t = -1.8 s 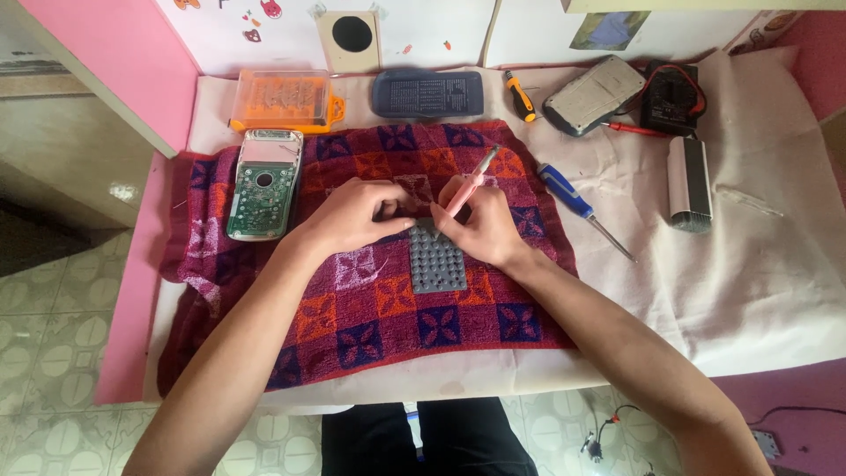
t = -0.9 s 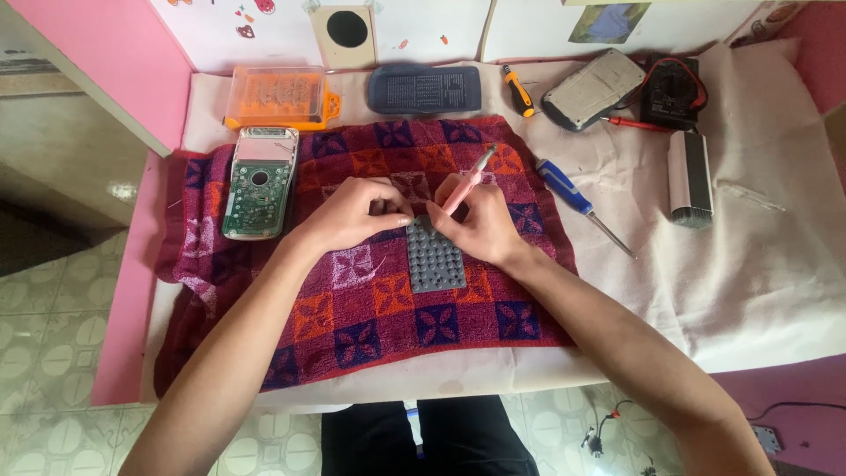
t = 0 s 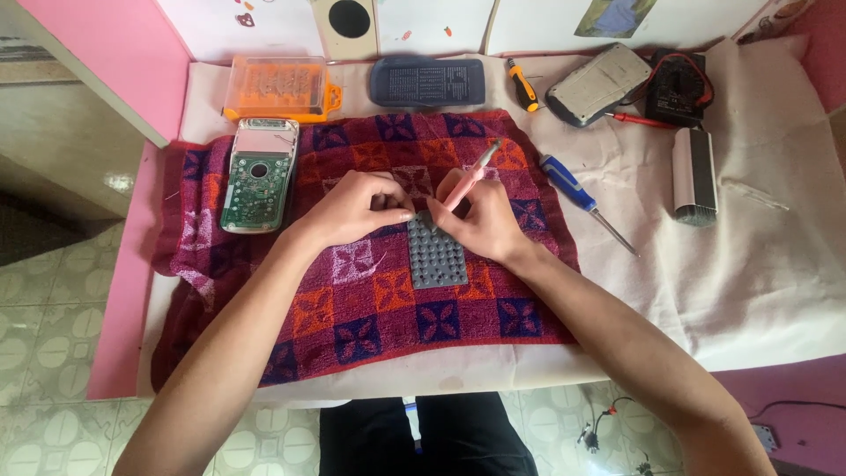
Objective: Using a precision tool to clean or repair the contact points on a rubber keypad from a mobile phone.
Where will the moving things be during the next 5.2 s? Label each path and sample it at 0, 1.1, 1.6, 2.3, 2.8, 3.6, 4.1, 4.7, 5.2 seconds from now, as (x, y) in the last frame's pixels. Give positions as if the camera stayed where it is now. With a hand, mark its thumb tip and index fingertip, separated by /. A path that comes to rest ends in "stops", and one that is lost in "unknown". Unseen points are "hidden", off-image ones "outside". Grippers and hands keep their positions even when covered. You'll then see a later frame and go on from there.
pink mechanical pencil: (465, 184) (483, 174) stops
right hand: (426, 201)/(438, 204) (441, 190)/(453, 194) (436, 193)/(447, 195) stops

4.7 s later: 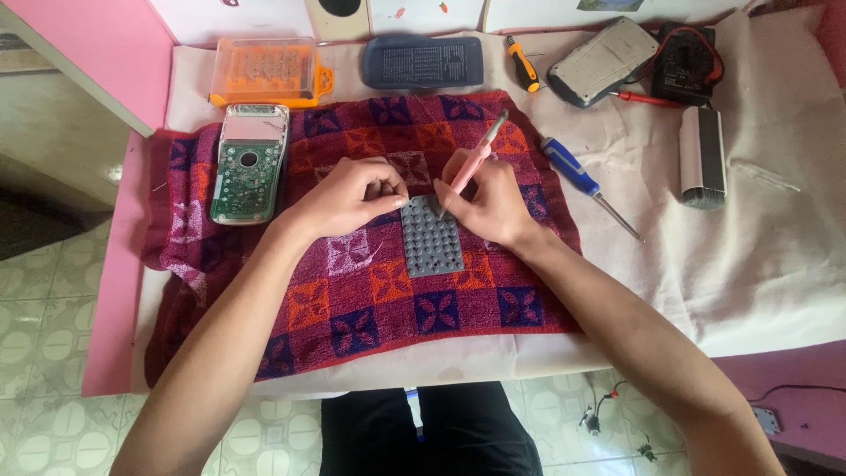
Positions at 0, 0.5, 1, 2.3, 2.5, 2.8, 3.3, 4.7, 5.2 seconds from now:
right hand: (432, 184)/(442, 186) (434, 182)/(443, 184) (447, 174)/(457, 180) stops

